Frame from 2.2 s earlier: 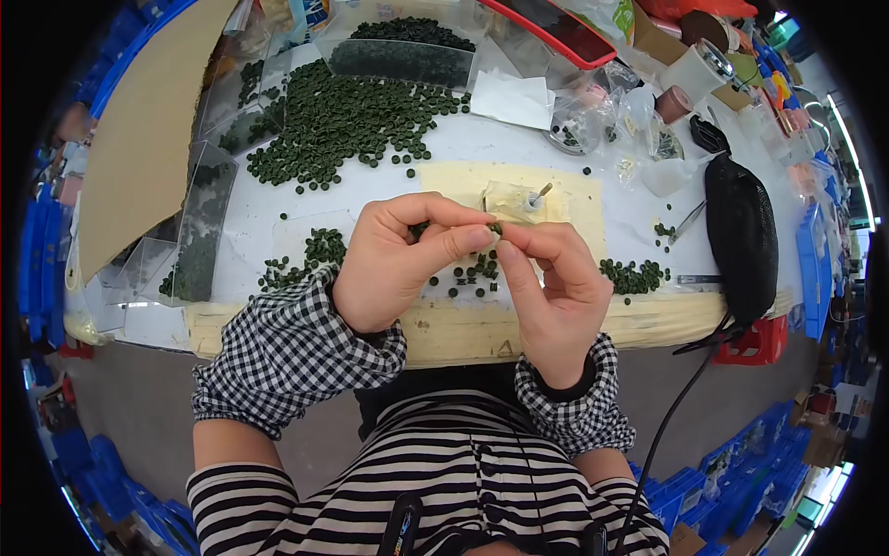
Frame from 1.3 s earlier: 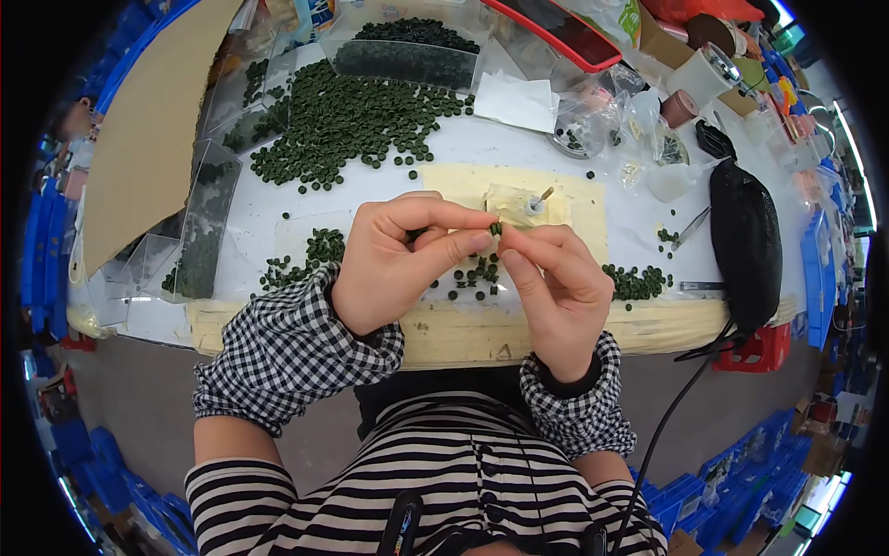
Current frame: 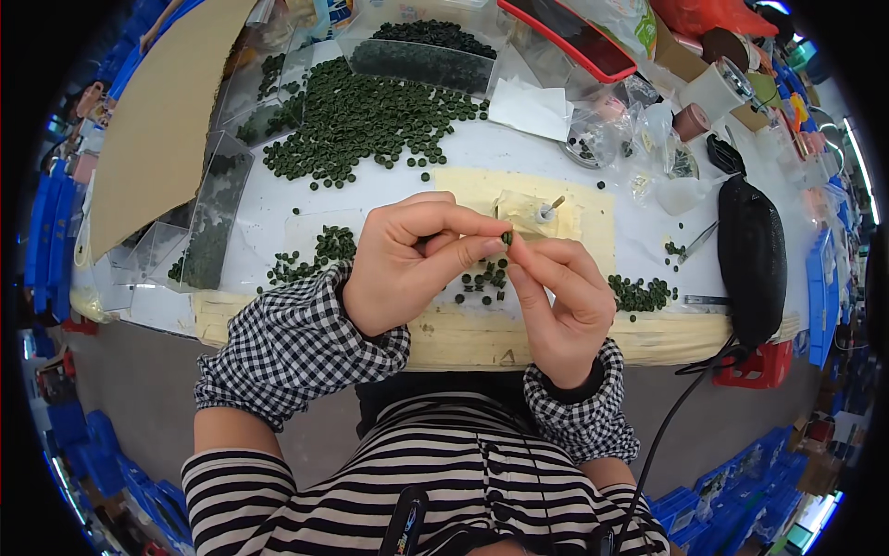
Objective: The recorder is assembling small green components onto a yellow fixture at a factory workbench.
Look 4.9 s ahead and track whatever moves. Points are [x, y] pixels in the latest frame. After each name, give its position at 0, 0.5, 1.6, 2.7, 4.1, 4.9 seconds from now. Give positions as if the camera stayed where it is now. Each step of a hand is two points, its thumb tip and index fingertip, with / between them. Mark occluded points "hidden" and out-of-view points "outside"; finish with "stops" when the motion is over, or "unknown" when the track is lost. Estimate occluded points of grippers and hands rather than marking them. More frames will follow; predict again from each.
left hand: [486, 250]/[499, 229] [485, 252]/[499, 234] [484, 248]/[502, 226] [489, 266]/[497, 245] [488, 265]/[496, 243] [469, 267]/[465, 251]

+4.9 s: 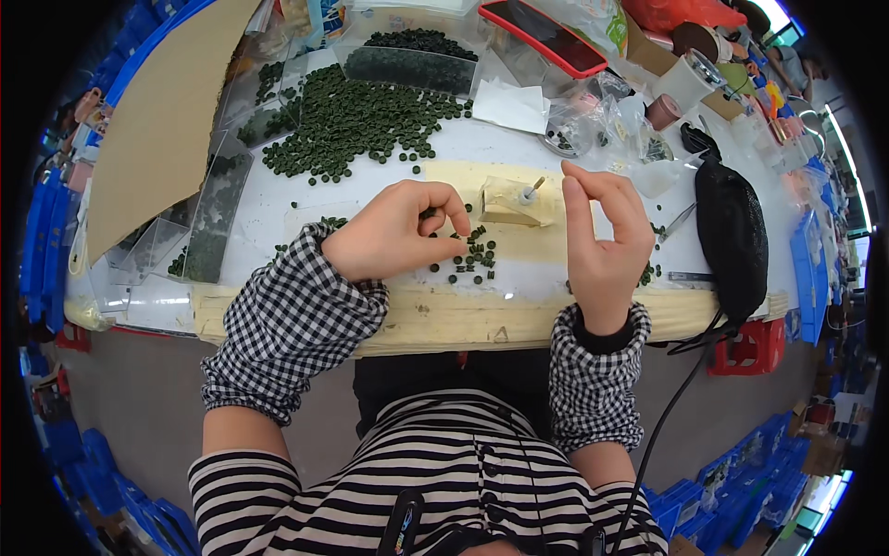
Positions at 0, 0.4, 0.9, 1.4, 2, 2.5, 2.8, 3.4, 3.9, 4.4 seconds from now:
glue needle with tan handle: [536, 186] [533, 187] [534, 188] [534, 188] [551, 194] [514, 205] [513, 207] [539, 185] stops
small green round component: hidden hidden hidden hidden [478, 206] [490, 231] [491, 233] [488, 231] stops
left hand: [460, 251]/[455, 237] [465, 201]/[484, 209] [456, 186]/[478, 194] [456, 193]/[479, 206] [461, 195]/[488, 201] [478, 219]/[496, 234] [479, 218]/[495, 235] [477, 220]/[495, 226] [471, 221]/[489, 221] [470, 219]/[488, 221]
right hand: [570, 186]/[573, 168] [539, 188]/[544, 179] [542, 193]/[547, 183] [543, 196]/[548, 186] [566, 195]/[573, 183] [538, 199]/[532, 202] [536, 199]/[529, 204] [547, 188]/[557, 183] [669, 244]/[670, 239] [654, 244]/[648, 225]

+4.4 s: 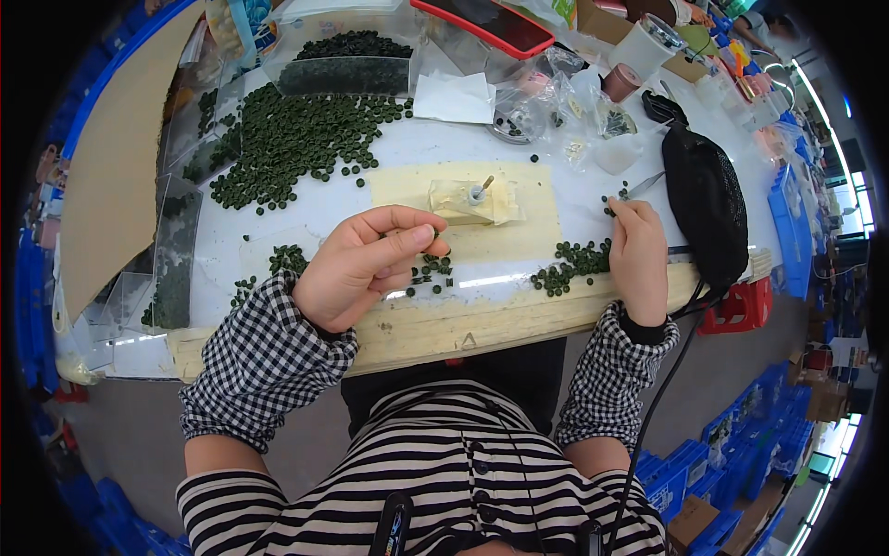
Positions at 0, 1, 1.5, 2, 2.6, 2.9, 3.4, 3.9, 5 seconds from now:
left hand: [417, 230]/[438, 228] [416, 230]/[434, 219] [424, 249]/[439, 233] [420, 237]/[432, 225] [423, 237]/[435, 229] [419, 230]/[432, 226] [425, 244]/[430, 218] stops
right hand: [624, 221]/[616, 203] [572, 232]/[574, 227] [465, 247]/[465, 233] [450, 245]/[448, 226] [449, 245]/[449, 225] [444, 251]/[440, 222] [446, 256]/[442, 223] unknown

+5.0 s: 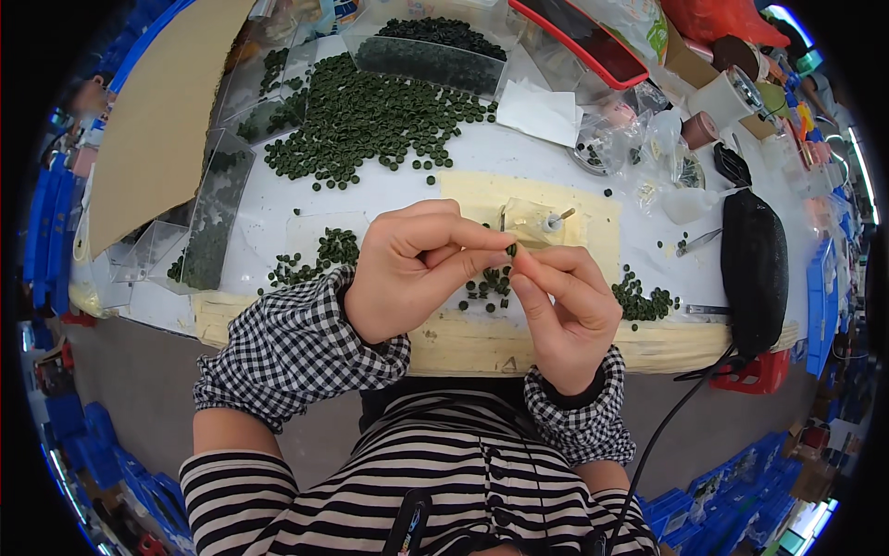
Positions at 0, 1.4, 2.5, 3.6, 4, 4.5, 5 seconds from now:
left hand: [490, 261]/[505, 240] [492, 263]/[502, 241] [487, 264]/[506, 236] [494, 269]/[508, 240] [493, 276]/[498, 253] [493, 275]/[499, 251] [458, 204]/[479, 205]
right hand: [511, 282]/[516, 250] [512, 281]/[515, 252] [514, 280]/[519, 249] [518, 278]/[521, 248] [519, 276]/[522, 245] [524, 275]/[527, 241] [571, 249]/[581, 219]

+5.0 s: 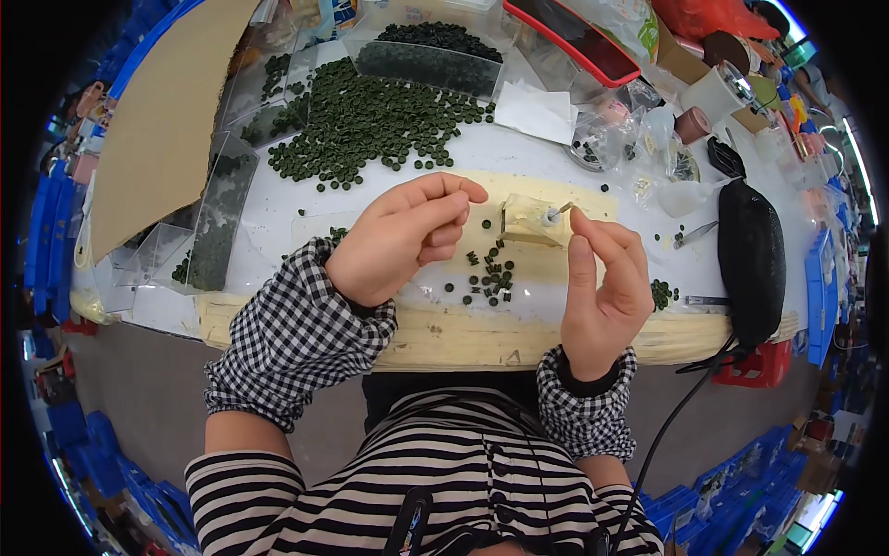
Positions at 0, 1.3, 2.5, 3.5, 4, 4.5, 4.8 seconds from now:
glue needle with tan handle: [564, 208] [594, 220] [564, 230] [566, 230] [564, 230] [552, 226] [552, 223]
left hand: [461, 200]/[481, 202] [459, 194]/[495, 206] [485, 221]/[498, 225] [486, 218]/[507, 216] [488, 223]/[515, 218] [492, 234]/[519, 224] [492, 233]/[519, 223]
right hand: [572, 241]/[580, 212] [606, 226]/[608, 212] [585, 232]/[579, 219] [581, 232]/[579, 219] [581, 231]/[579, 218] [563, 229]/[564, 219] [566, 228]/[567, 216]

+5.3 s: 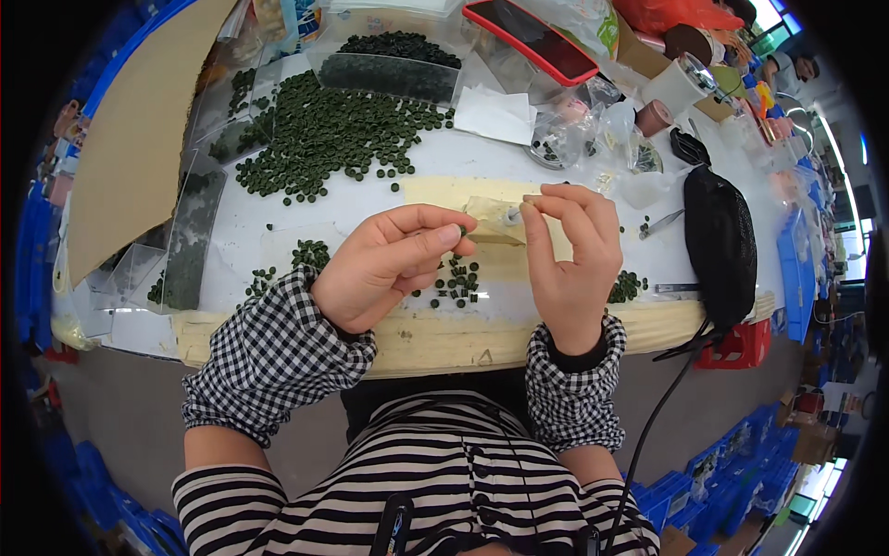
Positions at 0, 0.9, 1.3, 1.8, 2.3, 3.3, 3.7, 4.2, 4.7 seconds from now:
left hand: [446, 230]/[471, 225] [445, 233]/[464, 223] [451, 244]/[462, 230] [457, 256]/[467, 239] [454, 252]/[460, 232] stops
right hand: [536, 214]/[545, 201] [603, 249]/[607, 245] [555, 249]/[562, 245] [486, 251]/[483, 241] [483, 257]/[481, 235] [478, 264]/[477, 230] [477, 268]/[476, 234] stops

